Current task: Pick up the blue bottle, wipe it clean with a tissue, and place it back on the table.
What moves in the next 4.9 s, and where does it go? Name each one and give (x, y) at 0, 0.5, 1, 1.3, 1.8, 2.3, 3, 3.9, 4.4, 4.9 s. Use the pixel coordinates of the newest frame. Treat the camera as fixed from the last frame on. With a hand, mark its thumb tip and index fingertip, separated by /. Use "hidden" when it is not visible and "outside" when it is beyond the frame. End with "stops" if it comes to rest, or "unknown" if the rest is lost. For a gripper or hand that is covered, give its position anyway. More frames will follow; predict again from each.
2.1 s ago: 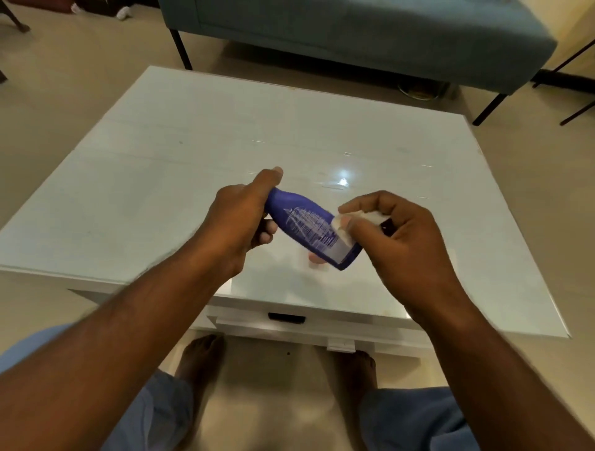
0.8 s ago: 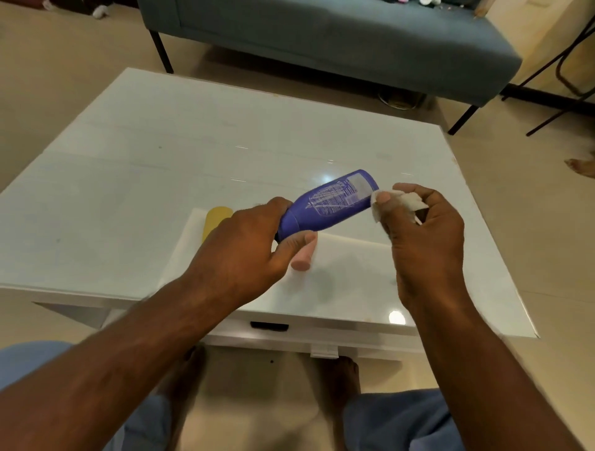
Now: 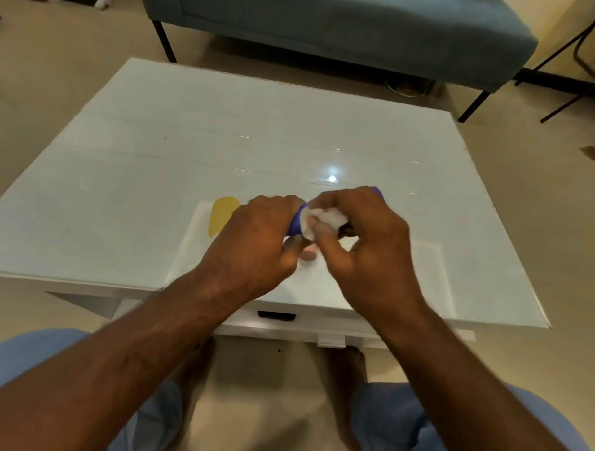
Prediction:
blue lotion bottle: (335, 212) (336, 211) (328, 205) (342, 201) (335, 200) (341, 202) (334, 206) (331, 198) (337, 210) (348, 209)
white tissue: (323, 220) (314, 215) (336, 205) (340, 197) (372, 196) (395, 194) (358, 204) (351, 206) (368, 195) (407, 185)
left hand: (312, 234)/(309, 220) (310, 230)/(307, 219) (311, 229)/(309, 211) (321, 226)/(316, 208) (320, 224)/(309, 202) (320, 228)/(311, 202) (317, 228)/(306, 207) (322, 210)/(306, 222) (317, 203)/(311, 244) (313, 197)/(311, 243)
right hand: (321, 222)/(319, 208) (308, 227)/(307, 207) (310, 225)/(314, 213) (312, 218)/(312, 205) (348, 201)/(351, 173) (378, 188)/(387, 172) (350, 200)/(353, 183) (347, 201)/(351, 200) (359, 192)/(363, 191) (398, 179)/(398, 176)

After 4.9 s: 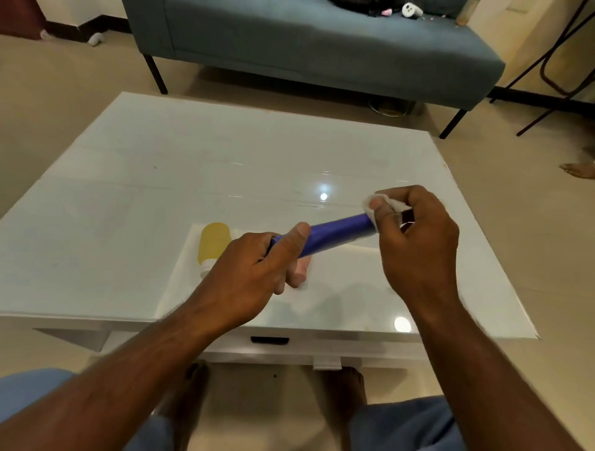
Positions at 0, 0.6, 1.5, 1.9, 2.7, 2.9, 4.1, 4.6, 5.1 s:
blue lotion bottle: (330, 233) (318, 211) (279, 220) (309, 217) (311, 250) (313, 241) (284, 281) (285, 287) (259, 256)
white tissue: (386, 207) (323, 227) (327, 235) (314, 235) (333, 233) (340, 235) (338, 240) (307, 243) (273, 285)
left hand: (295, 224)/(297, 267) (295, 213)/(307, 271) (308, 245)/(305, 246) (314, 245)/(323, 249) (325, 262)/(307, 243) (318, 244)/(299, 239) (322, 251)/(324, 240) (273, 201)/(282, 220) (222, 187)/(257, 206)
right hand: (377, 202)/(377, 198) (323, 225)/(327, 221) (320, 233)/(317, 229) (315, 233)/(313, 224) (331, 219)/(328, 220) (337, 222)/(331, 228) (343, 220)/(329, 222) (314, 229)/(307, 224) (265, 283)/(264, 271)

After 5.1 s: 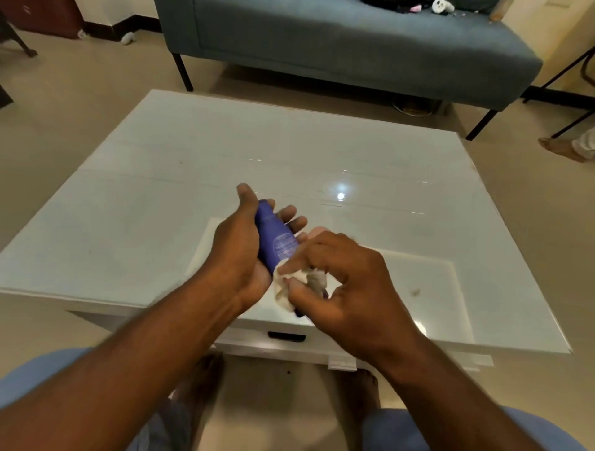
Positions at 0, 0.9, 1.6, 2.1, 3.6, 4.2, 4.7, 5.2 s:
blue lotion bottle: (283, 253) (319, 219) (330, 228) (343, 221) (339, 228) (342, 218) (329, 243) (372, 250)
white tissue: (297, 283) (367, 224) (343, 226) (314, 252) (368, 214) (391, 213) (378, 242) (397, 235)
left hand: (250, 183)/(282, 203) (287, 196)/(284, 194) (302, 215)/(317, 248) (305, 217)/(310, 257) (304, 211)/(309, 242) (322, 225)/(319, 213) (298, 203)/(305, 206) (293, 231)/(272, 189)
right hand: (289, 280)/(289, 268) (365, 218)/(368, 207) (347, 228)/(348, 217) (317, 259)/(318, 246) (365, 214)/(374, 207) (392, 215)/(396, 206) (377, 238)/(364, 236) (368, 237)/(376, 243)

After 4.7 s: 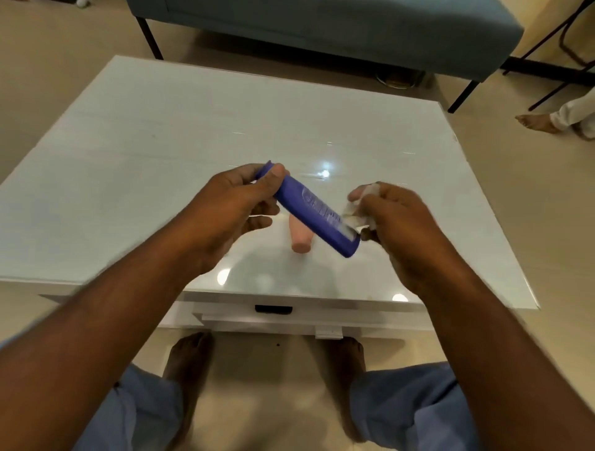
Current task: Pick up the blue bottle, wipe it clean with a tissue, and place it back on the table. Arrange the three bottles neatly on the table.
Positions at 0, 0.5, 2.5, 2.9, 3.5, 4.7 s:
blue lotion bottle: (311, 211) (355, 218) (342, 226) stops
white tissue: (360, 208) (379, 203) hidden hidden hidden (329, 204)
left hand: (277, 170)/(286, 174) (274, 200)/(251, 159) unknown
right hand: (359, 205)/(346, 203) (350, 205)/(359, 212) unknown

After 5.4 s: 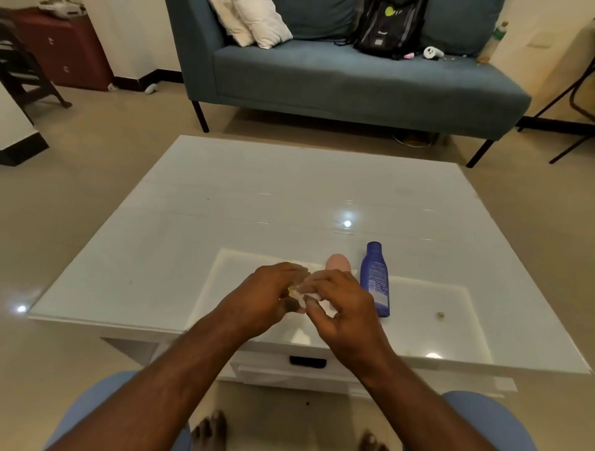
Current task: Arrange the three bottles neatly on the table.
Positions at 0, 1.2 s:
white tissue: (311, 298) (329, 285)
yellow bottle with white cap: (291, 290) (292, 277)
left hand: (306, 304)/(315, 282) (292, 291)/(305, 263)
right hand: (305, 297)/(302, 284) (320, 287)/(318, 281)

